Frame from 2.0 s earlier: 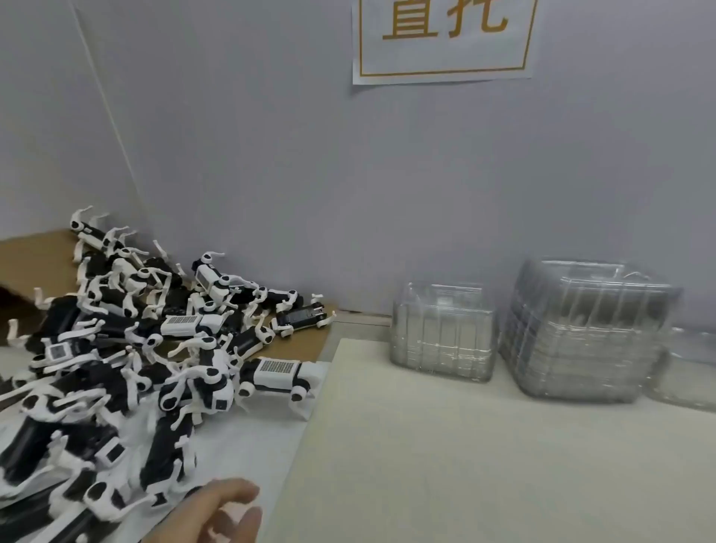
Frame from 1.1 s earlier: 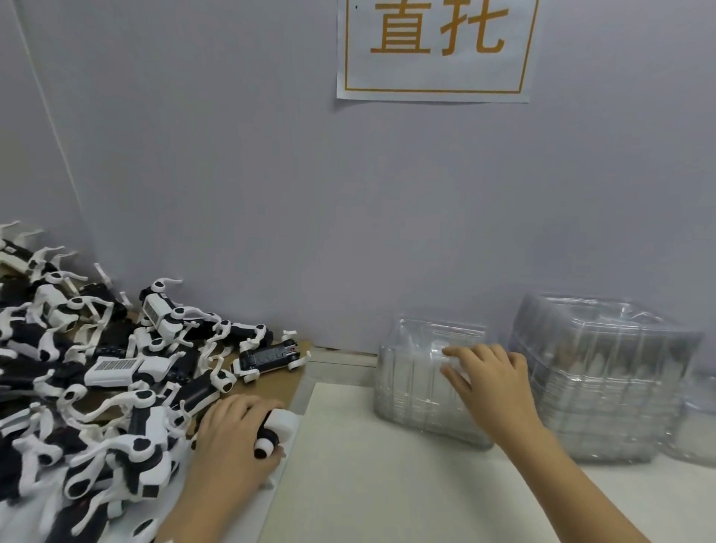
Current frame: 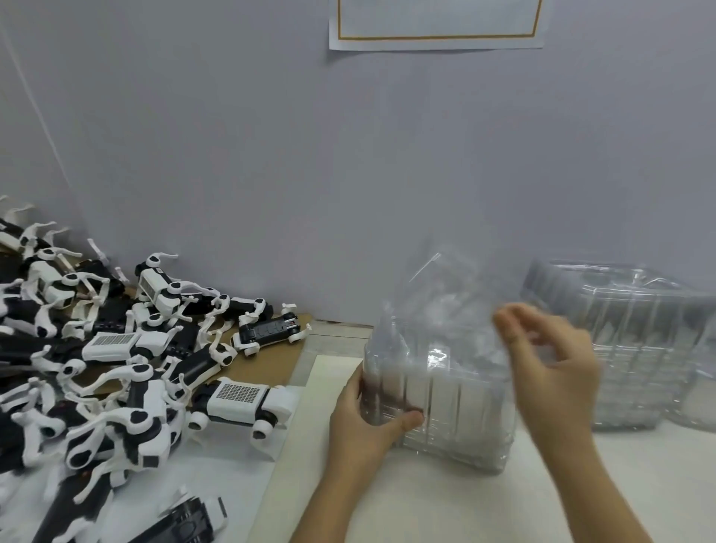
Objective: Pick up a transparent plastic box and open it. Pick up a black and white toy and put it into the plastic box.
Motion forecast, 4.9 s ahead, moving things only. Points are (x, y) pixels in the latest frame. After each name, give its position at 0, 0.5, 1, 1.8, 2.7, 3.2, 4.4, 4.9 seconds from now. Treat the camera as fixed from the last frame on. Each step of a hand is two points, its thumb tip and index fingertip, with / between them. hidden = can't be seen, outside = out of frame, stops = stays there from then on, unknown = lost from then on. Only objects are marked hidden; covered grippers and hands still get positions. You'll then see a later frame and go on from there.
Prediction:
short stack of clear plastic boxes: (440, 397) (439, 346) stops
clear plastic box: (447, 319) (547, 279) (441, 516) (450, 536) (456, 525) (438, 439) (452, 499) (444, 440)
black and white toy dog: (241, 404) (241, 404) (247, 406) (331, 358) (534, 367) (529, 365) (446, 469) (444, 424)
left hand: (426, 423)/(385, 366) (458, 453)/(457, 387) (254, 421)/(270, 339) (357, 317)/(336, 323) outside/(400, 411) (384, 514)/(381, 365) (402, 414)/(376, 394) (412, 413)/(381, 356)
right hand: (490, 320)/(497, 313) (623, 334)/(623, 305) (460, 517)/(452, 473) (433, 415)/(436, 373) (495, 412)/(518, 358) (548, 380)/(538, 319) (492, 442)/(487, 436) (471, 427)/(498, 377)

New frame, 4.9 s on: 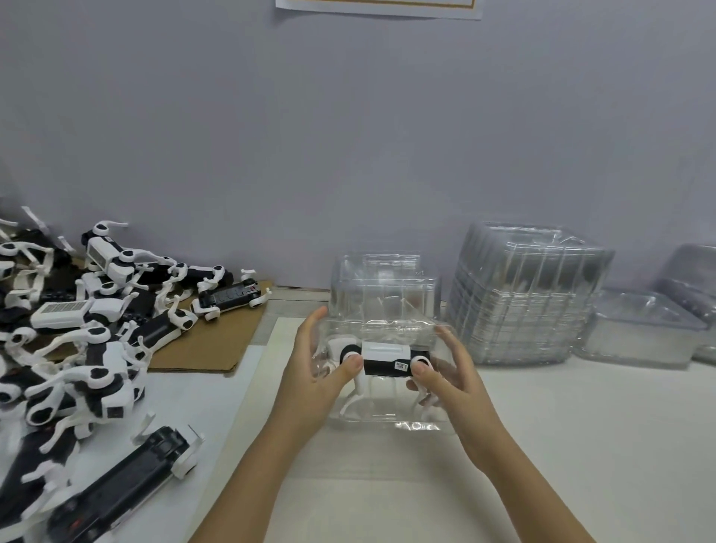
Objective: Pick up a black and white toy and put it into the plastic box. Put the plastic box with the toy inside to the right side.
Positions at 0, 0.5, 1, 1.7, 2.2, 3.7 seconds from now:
short stack of clear plastic boxes: (385, 293) (385, 293) (385, 293) (385, 293) (385, 293) (373, 321)
clear plastic box: (383, 373) (379, 369) (386, 366) (519, 421) outside hidden
black and white toy dog: (384, 360) (382, 363) (382, 356) (512, 409) outside hidden
left hand: (359, 355)/(330, 307) (344, 345)/(332, 295) (353, 367)/(317, 318) (388, 420)/(403, 394) (327, 383)/(341, 366) (371, 354)/(339, 326)
right hand: (405, 361)/(432, 321) (410, 363)/(431, 325) (402, 363)/(438, 310) (460, 499)/(449, 459) (699, 414)/(710, 410) (358, 319)/(377, 308)

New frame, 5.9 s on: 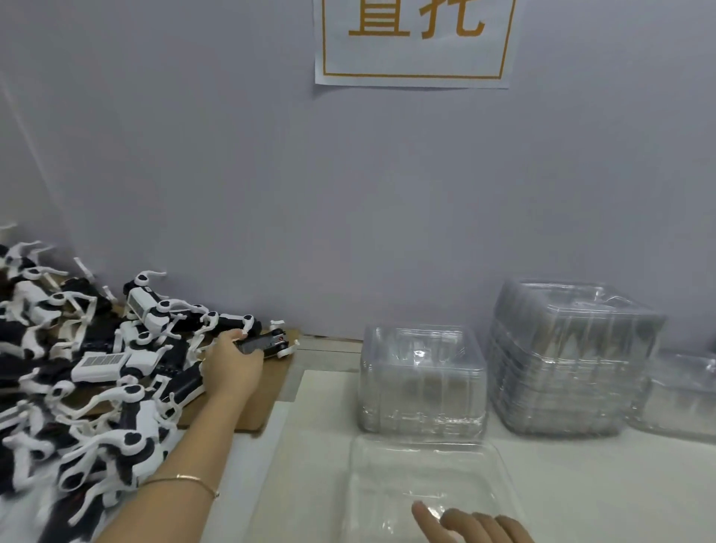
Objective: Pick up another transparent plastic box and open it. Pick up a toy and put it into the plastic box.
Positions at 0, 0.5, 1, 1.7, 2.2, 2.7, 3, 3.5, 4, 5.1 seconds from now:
clear plastic box: hidden (414, 473) (414, 473) (430, 530) outside outside (431, 542) (443, 438) (434, 441) (457, 423)
black and white toy dog: hidden hidden hidden (508, 396) (418, 485) (415, 500) (428, 512) (445, 424) (437, 428) (464, 417)

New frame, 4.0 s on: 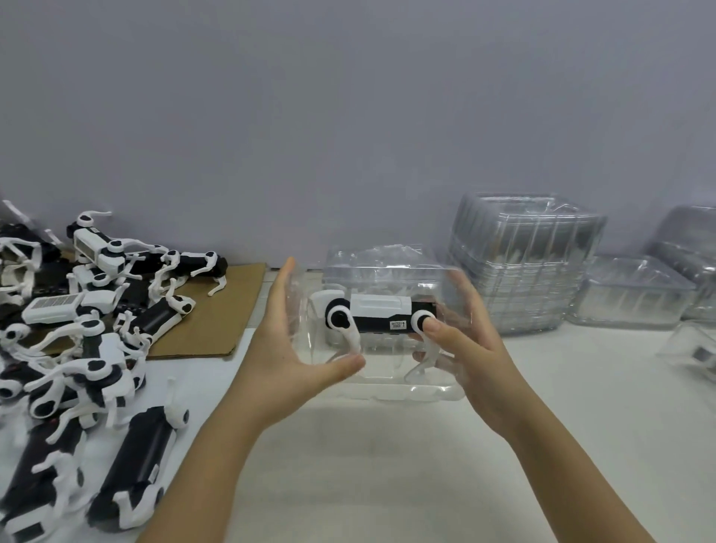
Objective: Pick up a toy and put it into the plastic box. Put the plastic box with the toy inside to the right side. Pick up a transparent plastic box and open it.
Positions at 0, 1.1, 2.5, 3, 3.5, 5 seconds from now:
short stack of clear plastic boxes: (380, 282) (380, 282) (380, 282) (380, 282) (380, 282) (370, 296)
clear plastic box: (380, 330) (403, 316) (490, 426) (682, 386) outside hidden
black and white toy dog: (378, 315) (406, 306) (495, 397) (696, 373) outside hidden
left hand: (368, 371)/(298, 254) (296, 307)/(293, 256) (392, 424)/(407, 392) unknown
right hand: (424, 332)/(446, 263) (434, 325)/(397, 324) (463, 387)/(469, 322) (592, 393)/(585, 347) (618, 327)/(622, 289) (374, 267)/(391, 256)

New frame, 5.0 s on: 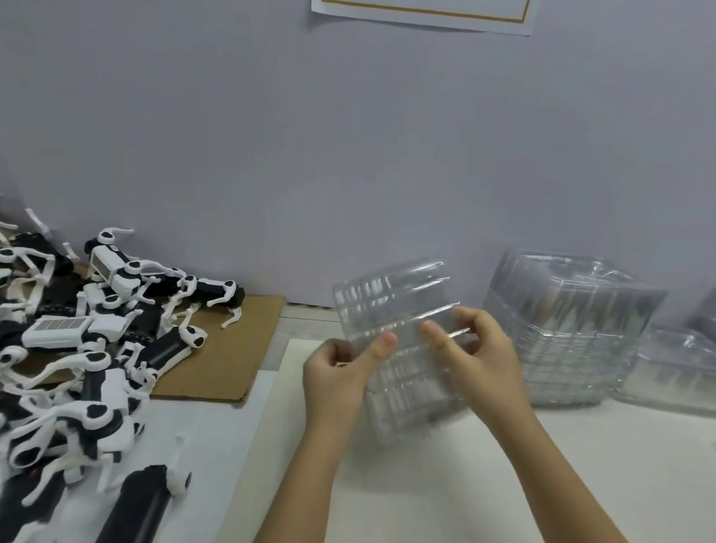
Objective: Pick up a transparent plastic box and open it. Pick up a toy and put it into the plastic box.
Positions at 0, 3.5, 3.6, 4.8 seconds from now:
short stack of clear plastic boxes: (405, 353) (392, 331) stops
clear plastic box: (395, 308) hidden (413, 463) (413, 491)
black and white toy dog: (213, 292) hidden hidden (400, 431)

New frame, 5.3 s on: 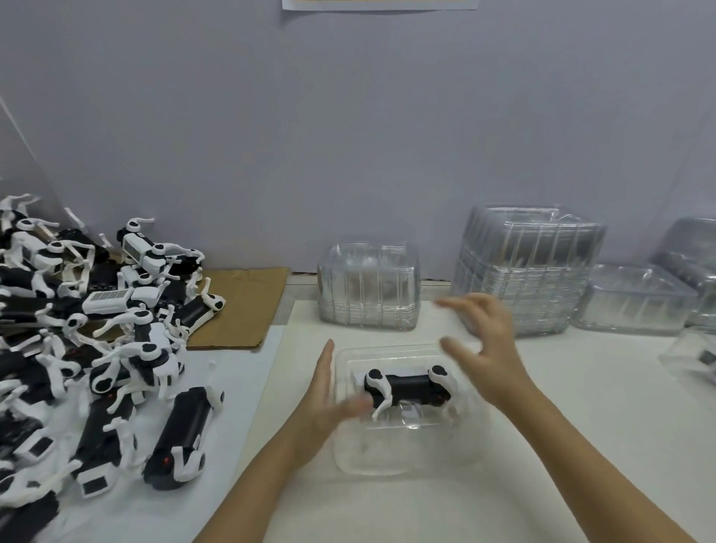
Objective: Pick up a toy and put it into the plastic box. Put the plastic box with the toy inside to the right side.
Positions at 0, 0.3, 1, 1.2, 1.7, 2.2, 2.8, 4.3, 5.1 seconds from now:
clear plastic box: (409, 411) (404, 352) (386, 310) (385, 304) (394, 314) (391, 321) (391, 361) (420, 359) (560, 403)
black and white toy dog: (407, 389) (407, 344) (394, 294) (395, 293) (400, 299) (400, 312) (397, 342) (428, 345) (585, 375)
left hand: (375, 400)/(336, 335) (395, 343)/(354, 304) (377, 324)/(310, 245) (375, 318)/(310, 243) (367, 332)/(293, 254) (364, 343)/(323, 267) (366, 336)/(344, 309) (408, 370)/(365, 289) (365, 376)/(376, 365)
right hand: (439, 336)/(432, 300) (440, 341)/(446, 302) (432, 322)/(465, 250) (422, 325)/(470, 251) (430, 344)/(482, 246) (430, 356)/(461, 259) (430, 345)/(416, 326) (452, 387)/(493, 303) (542, 425)/(529, 370)

